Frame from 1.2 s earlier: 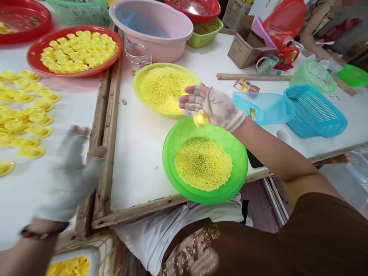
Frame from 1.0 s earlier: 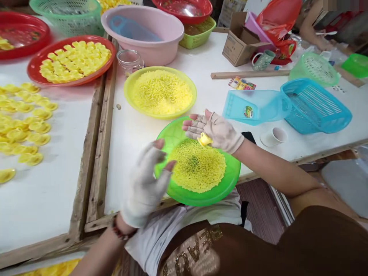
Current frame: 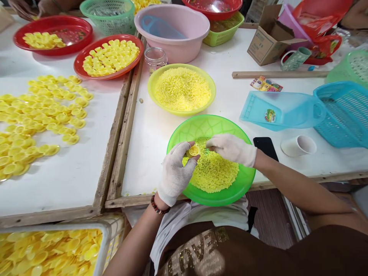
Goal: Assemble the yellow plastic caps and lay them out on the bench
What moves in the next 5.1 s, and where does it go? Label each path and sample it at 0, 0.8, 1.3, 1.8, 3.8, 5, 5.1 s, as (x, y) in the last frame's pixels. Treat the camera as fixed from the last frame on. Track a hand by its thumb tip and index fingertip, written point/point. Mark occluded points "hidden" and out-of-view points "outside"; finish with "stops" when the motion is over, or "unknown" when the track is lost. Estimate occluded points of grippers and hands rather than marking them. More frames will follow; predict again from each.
yellow plastic cap: (194, 151) (112, 152) (75, 159) (47, 164) hidden hidden hidden
left hand: (195, 156)/(194, 145) (120, 156)/(114, 146) (56, 159)/(38, 157) (90, 144)/(98, 142) (53, 139)/(33, 134) (19, 148)/(27, 152) unknown
right hand: (212, 148)/(206, 153) (215, 157)/(208, 154) (213, 156)/(206, 154) stops

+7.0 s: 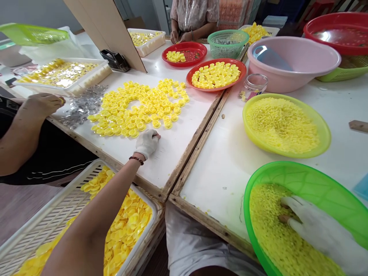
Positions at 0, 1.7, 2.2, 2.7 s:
left hand: (158, 135)/(158, 137) (170, 126)/(169, 128) unknown

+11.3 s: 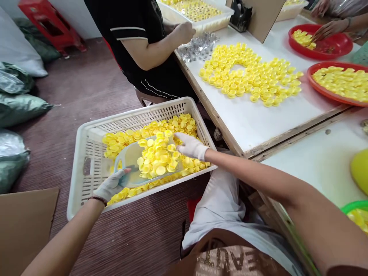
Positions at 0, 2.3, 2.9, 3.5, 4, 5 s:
translucent blue plastic scoop: (147, 163) outside outside stops
scoopful of yellow caps: (158, 155) outside outside stops
right hand: (177, 148)/(173, 136) outside outside outside outside outside

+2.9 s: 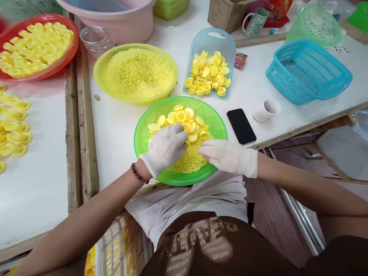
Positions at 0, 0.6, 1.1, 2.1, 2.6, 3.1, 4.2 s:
yellow plastic cap: hidden (171, 146) (188, 147) (180, 142) (5, 178) hidden hidden
left hand: (188, 140)/(187, 142) (171, 144)/(174, 143) (188, 143)/(185, 149) (179, 141)/(178, 142) unknown
right hand: (205, 155)/(202, 159) (180, 137)/(189, 143) (190, 103)/(188, 120) (192, 126)/(189, 135) (188, 154)/(185, 154) (183, 159)/(183, 155) (179, 103)/(182, 119)

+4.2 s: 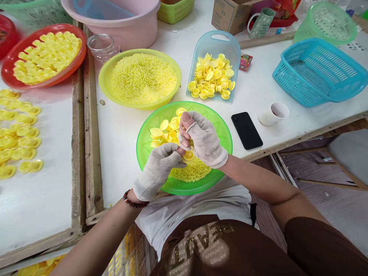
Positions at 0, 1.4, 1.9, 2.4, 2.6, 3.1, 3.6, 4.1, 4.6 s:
yellow plastic cap: (189, 155) (117, 153) hidden hidden hidden hidden hidden hidden hidden
yellow plastic cap: hidden hidden hidden hidden hidden (190, 151) (183, 149) (175, 145) (177, 148)
left hand: (187, 150)/(184, 154) (106, 155)/(112, 156) unknown
right hand: (180, 111)/(185, 127) (187, 146)/(191, 153) (188, 164)/(187, 163) (179, 164)/(183, 164) (183, 138)/(190, 144) (182, 101)/(181, 116) (186, 113)/(185, 125) (188, 153)/(180, 153) (188, 157)/(178, 157)

